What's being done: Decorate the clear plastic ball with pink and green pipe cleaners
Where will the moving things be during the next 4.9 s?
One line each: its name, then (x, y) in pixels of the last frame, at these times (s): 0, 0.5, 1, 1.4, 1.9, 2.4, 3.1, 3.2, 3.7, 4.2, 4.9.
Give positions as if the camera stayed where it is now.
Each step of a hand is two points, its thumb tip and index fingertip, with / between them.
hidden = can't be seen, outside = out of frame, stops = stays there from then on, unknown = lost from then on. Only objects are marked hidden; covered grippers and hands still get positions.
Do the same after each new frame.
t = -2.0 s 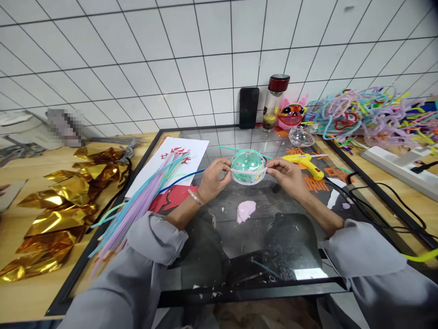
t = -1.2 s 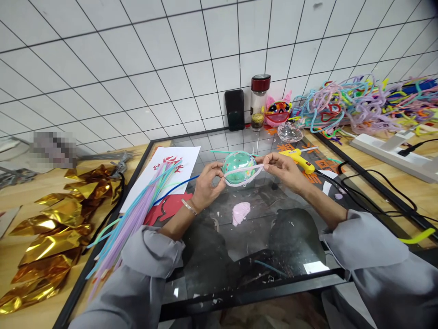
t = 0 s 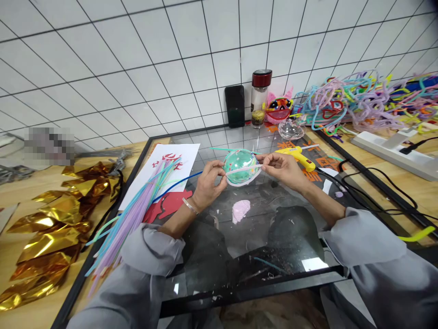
pink pipe cleaner loop: (242, 170) (243, 171) (245, 173) (246, 171) (245, 172) (243, 175) (241, 177) (239, 177) (237, 199) (237, 199) (236, 191)
left hand: (224, 175)/(224, 177) (222, 175)/(224, 177) (226, 175)/(227, 177) (229, 173)/(224, 172) (226, 173)/(224, 170) (225, 174)/(225, 174) (224, 174)/(221, 173) (223, 173)/(220, 172) (222, 172)/(224, 162) (232, 176)/(227, 160) (232, 174)/(228, 159)
right hand: (258, 169)/(266, 169) (260, 168)/(266, 168) (261, 167)/(264, 164) (262, 167)/(265, 164) (263, 166)/(264, 165) (261, 167)/(265, 168) (257, 172)/(262, 170) (255, 174)/(261, 170) (250, 176)/(254, 175) (251, 175)/(254, 181) (253, 172)/(256, 177)

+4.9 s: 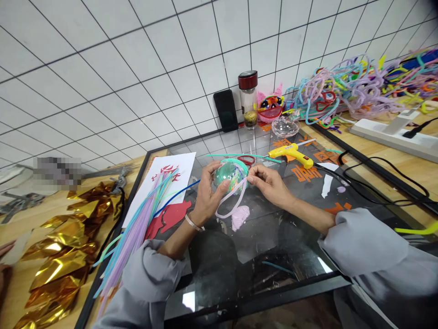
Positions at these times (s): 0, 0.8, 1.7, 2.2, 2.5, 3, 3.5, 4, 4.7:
clear plastic ball with green pipe cleaners: (231, 176) (237, 170) stops
pink pipe cleaner loop: (233, 197) (241, 177) (242, 174) (242, 173) stops
left hand: (226, 181)/(222, 166) (233, 193)/(228, 189) (224, 180)/(224, 180) (222, 178)/(224, 181) (222, 178)/(224, 180) (222, 179)/(223, 179) (224, 179)/(224, 176) (228, 182)/(227, 180) (224, 178)/(224, 181)
right hand: (247, 177)/(252, 181) (257, 164)/(263, 168) (259, 164)/(263, 166) (260, 164)/(265, 166) (258, 165)/(263, 166) (257, 166)/(260, 165) (261, 163)/(265, 164) stops

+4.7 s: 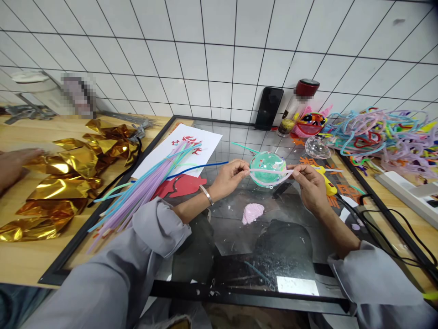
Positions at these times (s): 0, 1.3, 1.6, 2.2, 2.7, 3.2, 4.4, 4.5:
pink pipe cleaner loop: (270, 172) (270, 170) (269, 170) (267, 180) (268, 180) (268, 180) (265, 181) (264, 181)
right hand: (292, 172)/(294, 174) (292, 172)/(294, 176) (289, 174)/(291, 177) (288, 179)/(290, 182) (288, 180)/(291, 183) (290, 178)/(291, 181) stops

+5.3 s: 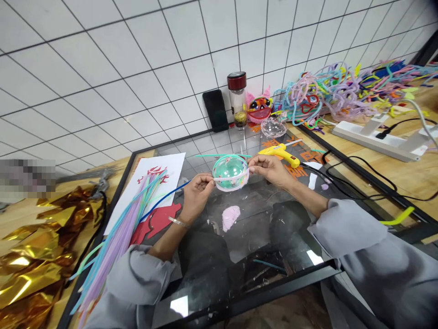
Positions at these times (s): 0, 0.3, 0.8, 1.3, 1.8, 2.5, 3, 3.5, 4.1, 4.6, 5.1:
pink pipe cleaner loop: (231, 178) (231, 178) (232, 175) (232, 174) (231, 173) (232, 176) (230, 177) (227, 177) (222, 185) (226, 178) (206, 201)
right hand: (247, 170)/(250, 170) (247, 170)/(251, 173) (249, 172)/(254, 173) (254, 173)/(255, 174) (252, 173)/(253, 173) (250, 174)/(253, 173) (250, 173)/(252, 174) (245, 174)/(247, 174) (239, 178)/(242, 177) (246, 173)/(245, 175) (247, 174)/(245, 176)

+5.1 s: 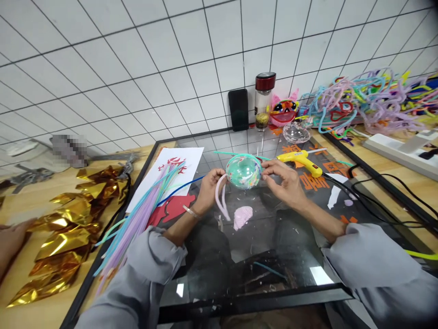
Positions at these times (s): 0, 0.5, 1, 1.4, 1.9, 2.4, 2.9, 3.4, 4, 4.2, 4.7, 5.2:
pink pipe cleaner loop: (220, 197) (238, 196) (237, 190) (246, 184) (251, 180) (248, 176) (247, 177) (244, 179) (243, 181) (244, 183) (242, 187) (241, 189)
right hand: (265, 176)/(263, 179) (268, 175)/(266, 176) (251, 198)/(246, 200) (266, 185)/(264, 185) (272, 173)/(276, 173) (265, 168)/(268, 168) (264, 170)/(265, 170) (261, 171)/(263, 172) (259, 175)/(264, 174) (261, 176)/(264, 175) (260, 177)/(265, 175) (259, 179)/(261, 181)

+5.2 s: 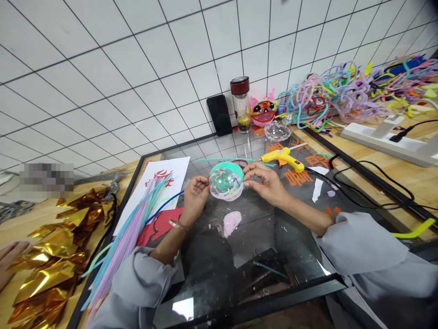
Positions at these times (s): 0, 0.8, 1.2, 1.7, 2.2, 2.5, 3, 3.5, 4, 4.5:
pink pipe cleaner loop: (227, 195) (218, 209) (217, 203) (227, 193) (224, 193) (222, 193) (223, 193) (223, 192) (227, 192) (228, 193)
yellow hot glue gun: (284, 157) (284, 157) (284, 157) (284, 157) (284, 157) (284, 157) (281, 156) (283, 140) (258, 160) (257, 162)
left hand: (213, 186)/(205, 182) (207, 181)/(210, 173) (209, 185)/(211, 175) (231, 196)/(232, 188) (231, 192)/(231, 190) (228, 190)/(228, 190) (227, 190)/(224, 193) (226, 190)/(225, 192) (228, 193)/(229, 194) (228, 194)/(229, 196)
right hand: (242, 183)/(245, 184) (243, 185)/(243, 188) (242, 187)/(242, 190) (241, 188)/(241, 190) (239, 191)/(238, 194) (255, 166)/(250, 165) (274, 162)/(286, 161) (283, 150)/(289, 142) (260, 171)/(264, 161) (259, 172)/(263, 162)

